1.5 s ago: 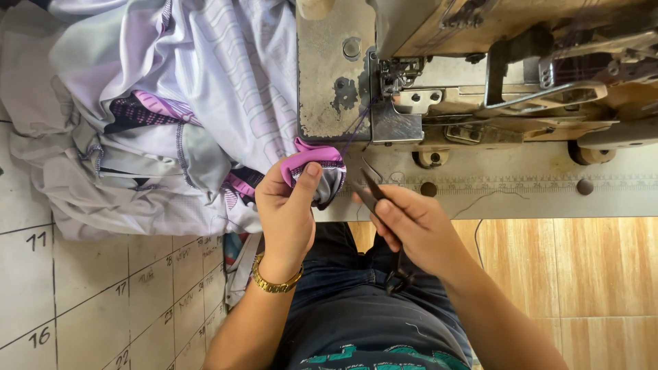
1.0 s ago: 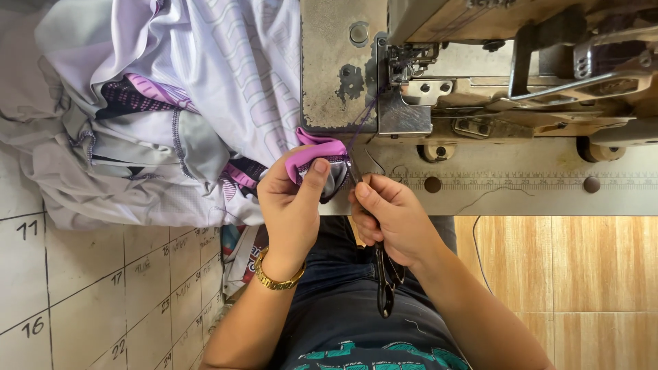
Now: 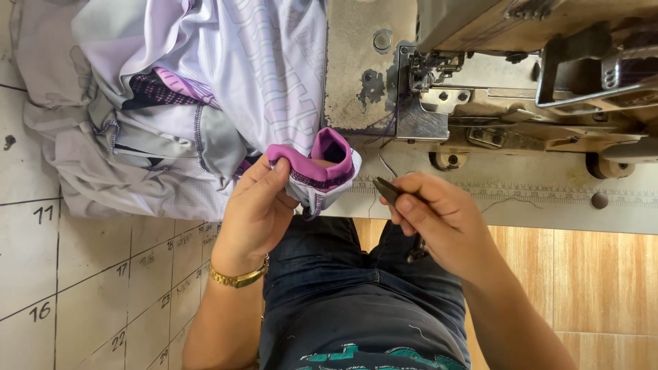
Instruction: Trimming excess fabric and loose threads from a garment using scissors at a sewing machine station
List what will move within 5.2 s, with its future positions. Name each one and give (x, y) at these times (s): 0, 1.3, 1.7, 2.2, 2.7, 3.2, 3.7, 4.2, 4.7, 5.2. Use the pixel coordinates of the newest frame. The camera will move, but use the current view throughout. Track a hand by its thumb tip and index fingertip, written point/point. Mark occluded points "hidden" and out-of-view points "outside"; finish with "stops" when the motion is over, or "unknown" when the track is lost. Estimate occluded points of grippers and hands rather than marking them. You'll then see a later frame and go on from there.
black-handled metal scissors: (407, 214) (459, 217) (445, 215) (429, 216) (478, 200) (480, 207) (499, 192) (478, 181) (487, 227) (466, 223)
lavender jersey with pink cuffs: (247, 90) (247, 91) (250, 90) (247, 94) (256, 96) (248, 91) (233, 93) (234, 92) (246, 95) (249, 94)
left hand: (287, 159)/(303, 161) (328, 150)/(340, 159) (351, 153)/(367, 171) (379, 203)/(387, 209) (399, 262)/(396, 265) (347, 177)/(360, 187) (279, 183)/(225, 146) (325, 193)/(327, 195) (359, 183)/(348, 171) (373, 194)/(355, 192)
right hand: (401, 197)/(385, 200) (418, 206)/(408, 197) (398, 209)/(396, 198) (394, 208)/(392, 193) (443, 189)/(451, 190) (445, 196)/(437, 187) (462, 193)/(440, 188) (544, 205)/(528, 188) (526, 282)/(516, 283) (487, 273)/(518, 261)

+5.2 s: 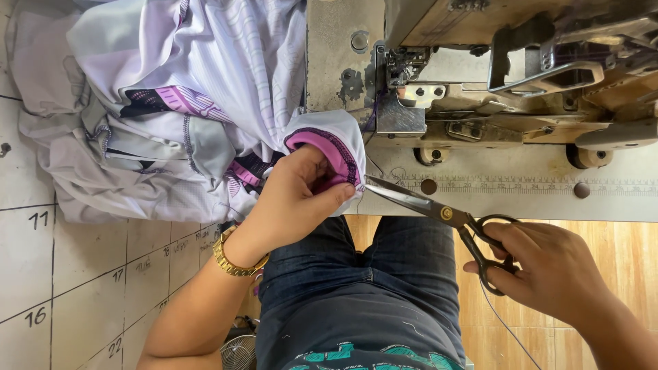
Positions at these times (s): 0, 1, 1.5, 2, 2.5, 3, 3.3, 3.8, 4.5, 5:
black-handled metal scissors: (448, 215) (450, 220) (426, 223) (423, 222) (420, 222) (418, 219) (417, 219) (413, 216) (409, 221) (406, 218)
left hand: (353, 187)/(336, 185) (344, 190)/(337, 187) (349, 189)/(332, 178) (351, 188)/(332, 175) (346, 184)/(328, 177) (348, 184)/(328, 174) (352, 189)/(335, 179) (356, 195)/(332, 166) (346, 185)/(335, 171) (352, 187)/(337, 169)
right hand: (469, 262)/(498, 249) (502, 258)/(499, 241) (436, 264)/(458, 250) (443, 257)/(451, 250) (425, 265)/(447, 248) (441, 256)/(445, 243) (422, 265)/(446, 245) (426, 257)/(442, 244) (412, 266)/(435, 248) (413, 265)/(430, 247)

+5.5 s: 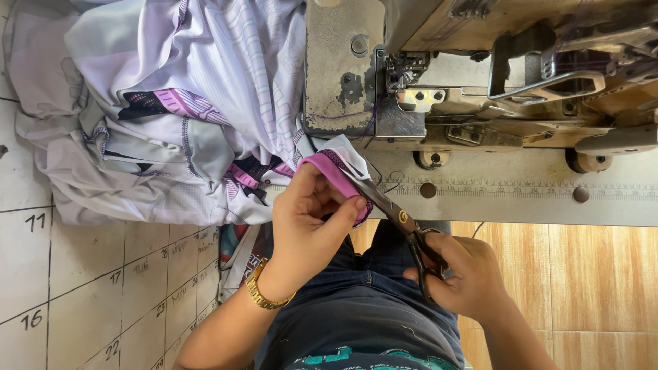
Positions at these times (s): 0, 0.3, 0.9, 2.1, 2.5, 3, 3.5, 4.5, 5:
left hand: (363, 201)/(346, 185) (357, 201)/(335, 168) (347, 192)/(341, 176) (344, 193)/(323, 158) (347, 193)/(339, 172) (355, 198)/(334, 158) (367, 207)/(348, 164) (349, 194)/(347, 183) (357, 199)/(353, 180)
right hand: (405, 268)/(428, 250) (410, 267)/(428, 250) (404, 279)/(427, 256) (406, 274)/(426, 258) (404, 281)/(428, 262) (403, 276)/(423, 259) (400, 276)/(424, 257) (399, 284)/(421, 263) (394, 284)/(420, 263)

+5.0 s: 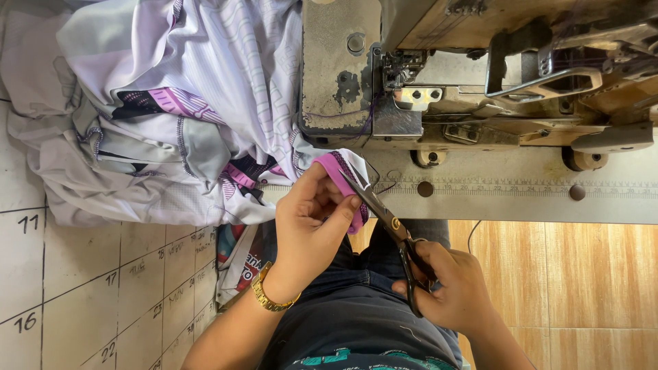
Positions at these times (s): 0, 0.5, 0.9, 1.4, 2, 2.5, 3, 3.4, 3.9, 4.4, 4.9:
black-handled metal scissors: (396, 224) (397, 222) (396, 218) (396, 230) (426, 223) (397, 238) (393, 237) (394, 233) stops
lavender jersey with pink cuffs: (224, 97) (224, 96) (223, 96) (223, 98) (206, 88) (222, 99) stops
left hand: (355, 198)/(351, 180) (363, 205)/(346, 164) (367, 209)/(343, 163) (338, 185)/(334, 163) (219, 133)/(203, 118) (332, 191)/(333, 199) (331, 191)/(319, 163) (347, 202)/(340, 190) (350, 207)/(330, 165) (349, 210)/(346, 186) (353, 209)/(326, 168)
right hand: (393, 284)/(419, 262) (397, 278)/(420, 261) (398, 272)/(419, 257) (401, 279)/(420, 265) (415, 276)/(437, 257) (397, 291)/(420, 273) (397, 290)/(418, 271) (397, 285)/(418, 266) (389, 287)/(412, 260) (393, 286)/(416, 260) (400, 278)/(416, 263)

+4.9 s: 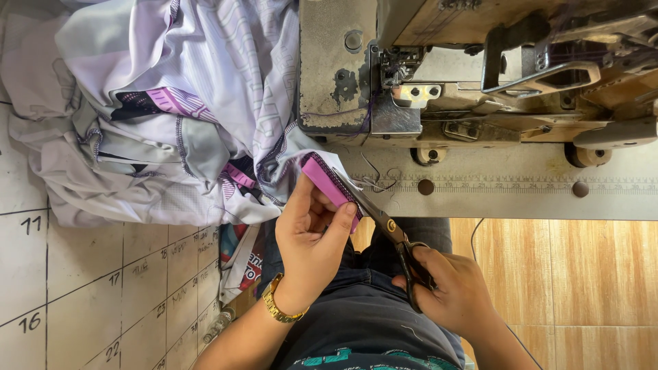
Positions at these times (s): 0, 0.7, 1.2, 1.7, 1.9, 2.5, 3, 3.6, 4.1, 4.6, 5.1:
black-handled metal scissors: (392, 226) (456, 211) (480, 186) (439, 214) (434, 220) (414, 232) (450, 239) (441, 236) (447, 231) stops
lavender jersey with pink cuffs: (218, 97) (219, 100) (207, 101) (196, 91) (195, 92) (193, 100) (211, 105) stops
left hand: (351, 208)/(323, 167) (363, 216)/(347, 178) (330, 191)/(290, 181) (151, 95)/(139, 117) (194, 171)/(187, 146) (121, 177)/(136, 161) (296, 213)/(295, 207) (329, 213)/(329, 216) (338, 213)/(315, 237) (335, 209)/(325, 234) (341, 203)/(311, 230)
right hand: (399, 276)/(415, 261) (458, 259)/(475, 243) (511, 227)/(514, 203) (444, 250)/(473, 229) (439, 256)/(466, 235) (423, 266)/(445, 250) (442, 266)/(479, 254) (459, 260)/(482, 241) (480, 254)/(502, 233) stops

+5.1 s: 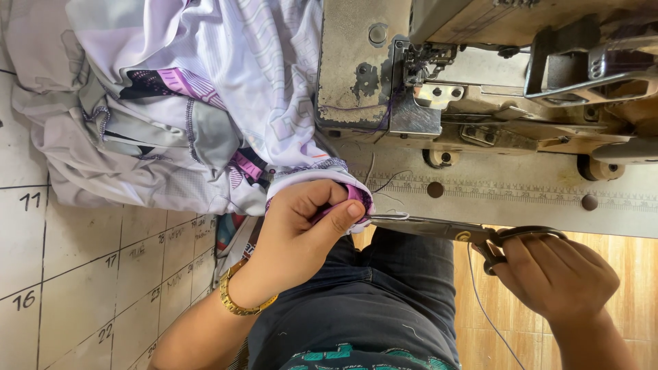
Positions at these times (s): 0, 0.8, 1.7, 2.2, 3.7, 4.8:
black-handled metal scissors: (464, 235) (451, 242) (428, 254) stops
left hand: (360, 203)/(327, 228) (348, 217)/(334, 194) (363, 233)/(334, 212) (365, 240)/(338, 216) (358, 224)/(334, 206) (354, 226)/(326, 206)
right hand: (489, 263)/(513, 244) (431, 284)/(468, 261) (419, 299)/(455, 276) (421, 296)/(457, 278) (428, 286)/(459, 280) (421, 289)/(457, 280)

